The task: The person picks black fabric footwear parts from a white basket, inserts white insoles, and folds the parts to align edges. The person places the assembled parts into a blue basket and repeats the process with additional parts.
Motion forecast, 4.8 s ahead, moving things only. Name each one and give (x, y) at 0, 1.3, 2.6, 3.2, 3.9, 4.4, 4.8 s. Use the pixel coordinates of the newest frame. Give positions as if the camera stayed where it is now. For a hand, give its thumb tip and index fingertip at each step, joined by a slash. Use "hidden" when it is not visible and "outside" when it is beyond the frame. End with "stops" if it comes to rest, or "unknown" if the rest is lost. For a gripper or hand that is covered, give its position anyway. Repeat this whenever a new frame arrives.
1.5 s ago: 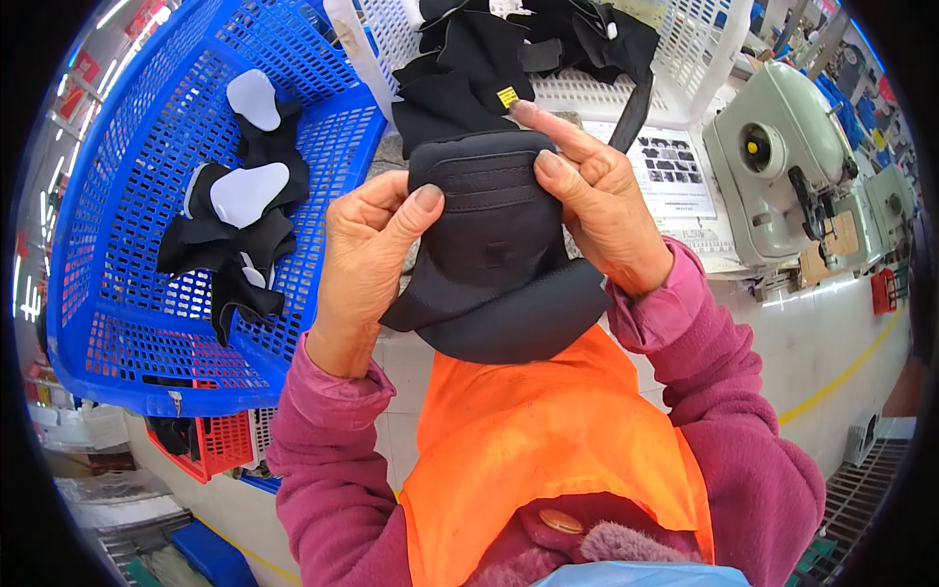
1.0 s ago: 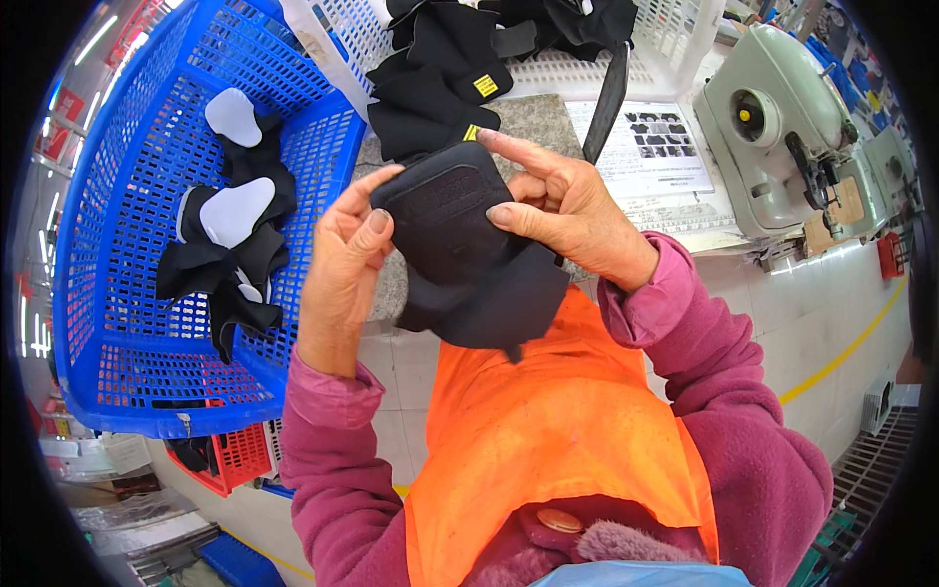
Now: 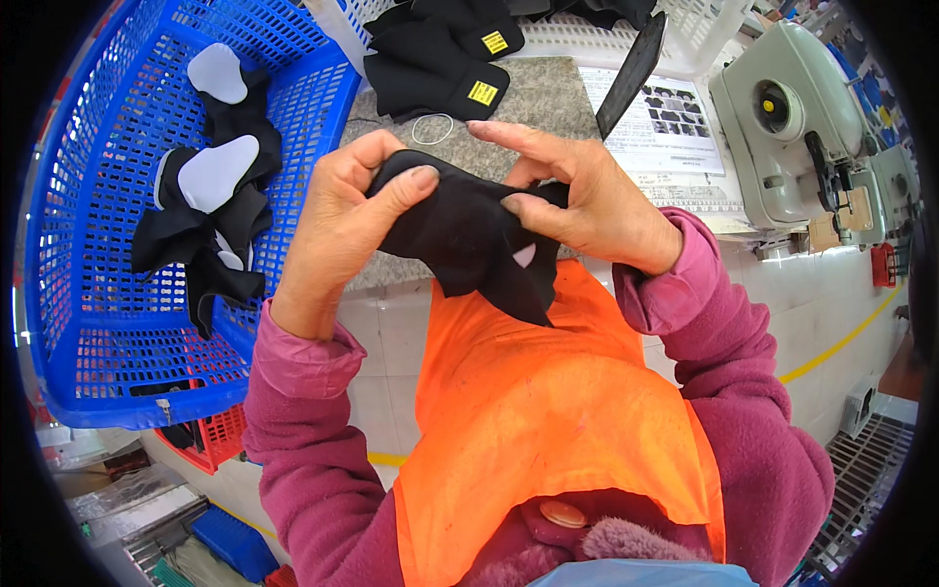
black footwear part with white insole and yellow label: (217, 191) (217, 191) (322, 106) (352, 47) (386, 20) outside (453, 98)
black footwear part with white insole: hidden hidden (171, 179) (175, 187) (217, 182) stops
black footwear part with white insole: hidden hidden (217, 196) (232, 162) (288, 98) (296, 106) (296, 106)
black footwear part with white insole: hidden hidden hidden (315, 128) (341, 137) stops
left hand: (432, 173)/(419, 179) (201, 222)/(189, 233) (325, 176)/(318, 160) (302, 167)/(289, 158) (373, 104)/(300, 60) (370, 101)/(319, 76) (453, 156)/(405, 93)
right hand: (524, 208)/(478, 125) (500, 31)/(484, 33) (366, 103)/(316, 35) (370, 8)/(375, 4) outside outside (473, 90)/(473, 73)

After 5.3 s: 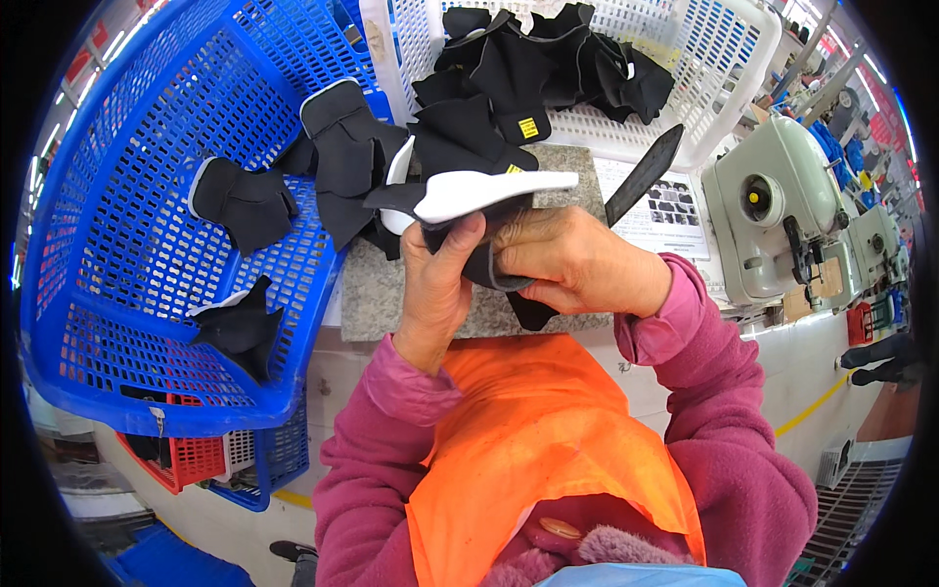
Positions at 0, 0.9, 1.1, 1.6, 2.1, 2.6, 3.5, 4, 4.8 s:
black footwear part with white insole and yellow label: (484, 223) (498, 274) (521, 281) (521, 290) (459, 267) (563, 268) (585, 224) (608, 172) (716, 86)
left hand: (464, 209)/(473, 181) (508, 242)/(508, 207) (496, 232)/(497, 210) (497, 212)/(507, 201) (427, 255)/(468, 189) (573, 327)/(598, 288) (567, 278)/(560, 231) (560, 268)/(566, 239) (663, 108)/(687, 105)
right hand: (525, 289)/(508, 273) (531, 211)/(531, 191) (521, 239)/(511, 221) (523, 232)/(516, 183) (619, 190)/(604, 122) (605, 294)/(579, 244) (608, 238)/(588, 186) (625, 248)/(615, 212) (712, 129)/(717, 114)

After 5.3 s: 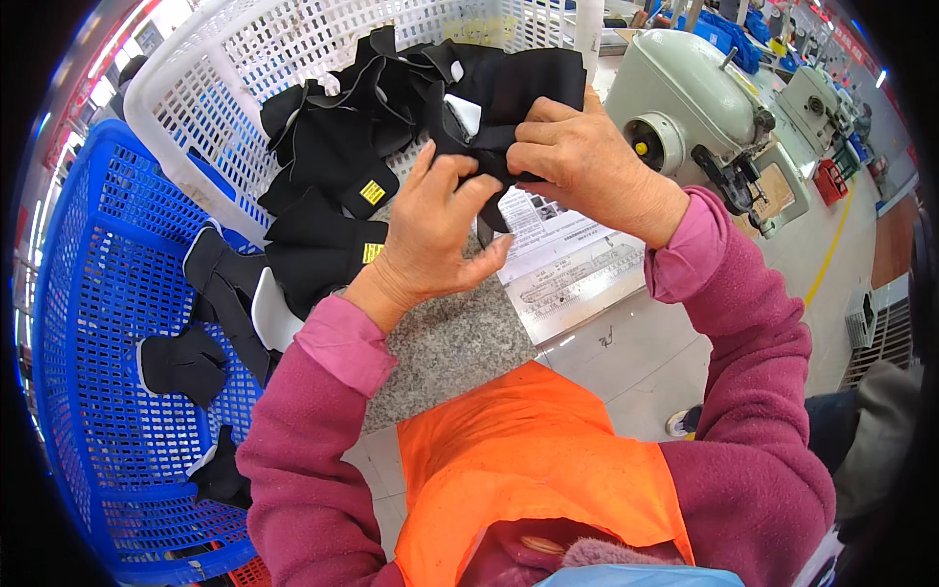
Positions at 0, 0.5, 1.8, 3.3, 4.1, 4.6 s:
black footwear part with white insole and yellow label: (502, 117) (493, 137) (499, 130) (486, 201) (498, 184) (506, 190)
left hand: (490, 202)/(498, 175) (468, 112)/(464, 80) (459, 117)/(465, 126) (454, 145)/(470, 146) (467, 123)/(475, 152) (469, 128)/(471, 163)
right hand: (524, 186)/(516, 168) (530, 171)/(525, 163) (531, 151)/(544, 157) (523, 192)/(537, 159) (538, 186)/(522, 164) (535, 215)/(516, 193)

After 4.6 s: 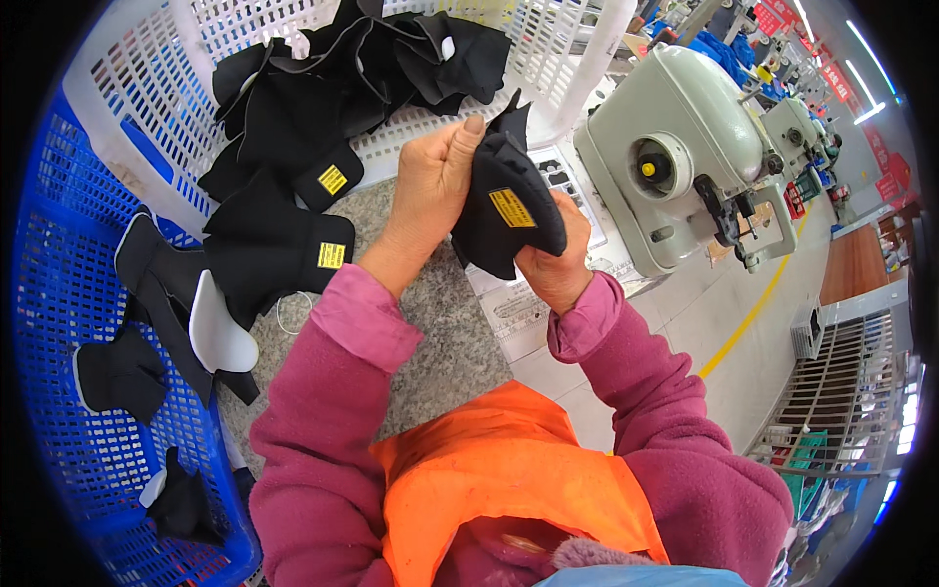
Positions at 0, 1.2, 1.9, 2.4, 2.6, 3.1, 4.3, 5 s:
black footwear part with white insole and yellow label: (502, 198) (499, 206) (489, 203) (489, 208) (482, 203) (471, 171) (472, 205) (506, 198)
left hand: (474, 119)/(464, 161) (469, 125)/(457, 161) (537, 309)/(505, 298) (481, 256)/(456, 272) (489, 263)/(465, 277) (442, 221)/(416, 247) (429, 180)/(426, 200) (458, 163)/(439, 190)
right hand: (526, 226)/(513, 203) (513, 243)/(505, 227) (518, 281)/(516, 240) (566, 199)/(554, 188) (485, 131)/(482, 135) (535, 129)/(526, 126) (531, 187)/(524, 216) (505, 240)/(528, 255)

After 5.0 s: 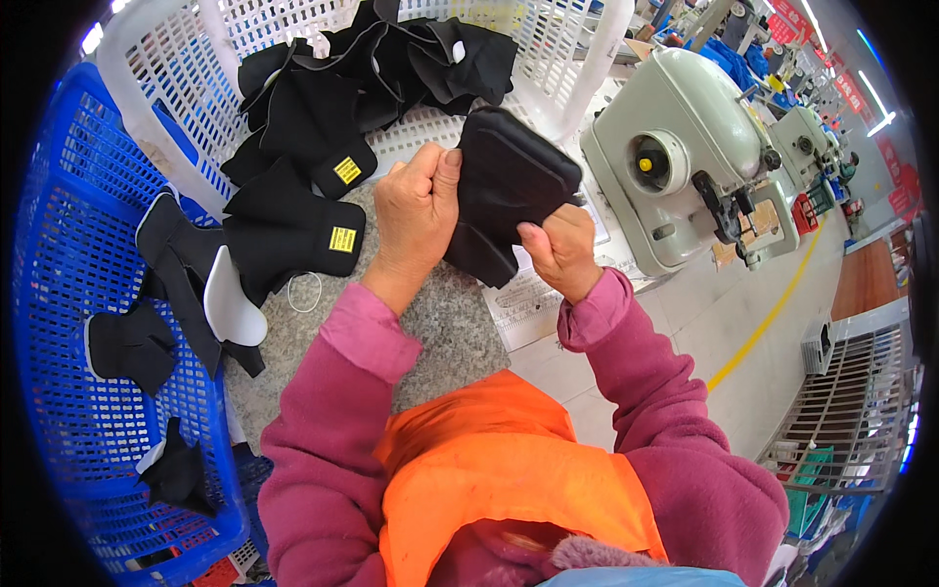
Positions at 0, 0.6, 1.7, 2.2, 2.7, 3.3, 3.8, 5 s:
black footwear part with white insole and yellow label: (506, 188) (507, 191) (503, 196) (507, 194) (504, 192) (490, 201) (490, 198) (494, 206)
left hand: (461, 153)/(444, 179) (472, 146)/(447, 168) (473, 148)/(449, 170) (478, 147)/(452, 169) (471, 139)/(445, 165) (462, 157)/(456, 184) (465, 167)/(453, 191) (460, 64)/(477, 127)
right hand: (505, 229)/(528, 245) (500, 238)/(508, 243) (506, 238)/(518, 254) (506, 236)/(501, 220) (509, 234)/(528, 260) (503, 212)/(524, 241) (505, 223)/(533, 248) (511, 230)/(549, 257)

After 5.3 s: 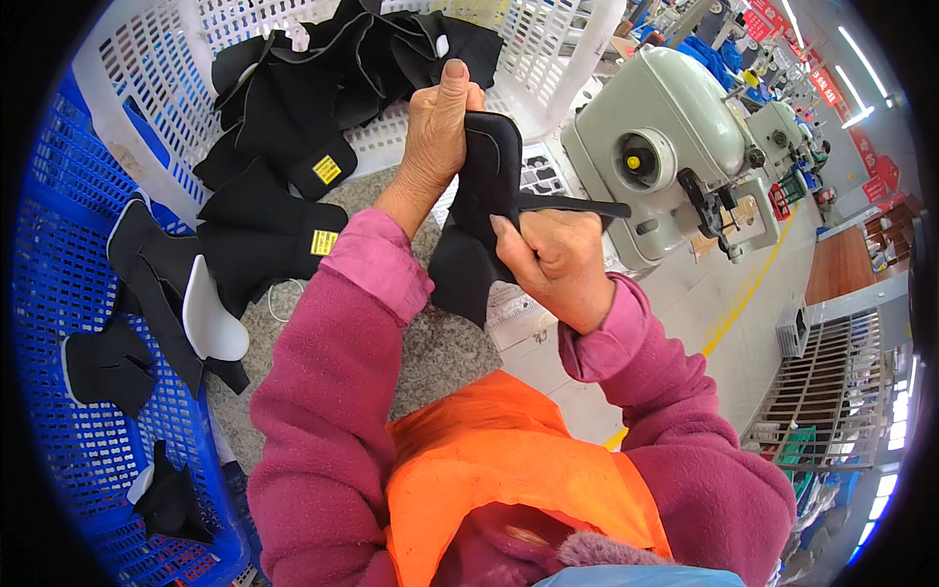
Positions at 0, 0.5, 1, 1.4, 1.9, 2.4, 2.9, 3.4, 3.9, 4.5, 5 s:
black footwear part with white insole and yellow label: (481, 205) (478, 201) (479, 204) (479, 209) (493, 190) (488, 196) (488, 193) (496, 213) (477, 190) (493, 213) (492, 213)
left hand: (451, 59)/(460, 124) (468, 56)/(467, 126) (475, 53)/(492, 119) (484, 68)/(488, 108) (508, 294)/(508, 242) (459, 261)/(480, 247) (452, 236)/(471, 235) (502, 272)/(497, 239) (475, 253)/(492, 235) (502, 265)/(484, 241) (496, 249)/(486, 243)
right hand: (495, 228)/(532, 253) (489, 223)/(529, 252) (492, 217)/(530, 248) (496, 219)/(534, 248) (511, 214)/(524, 249) (526, 218)/(514, 259) (538, 268)/(501, 270) (572, 260)/(593, 214) (529, 231)/(529, 163) (541, 223)/(520, 166) (508, 255)/(510, 176)

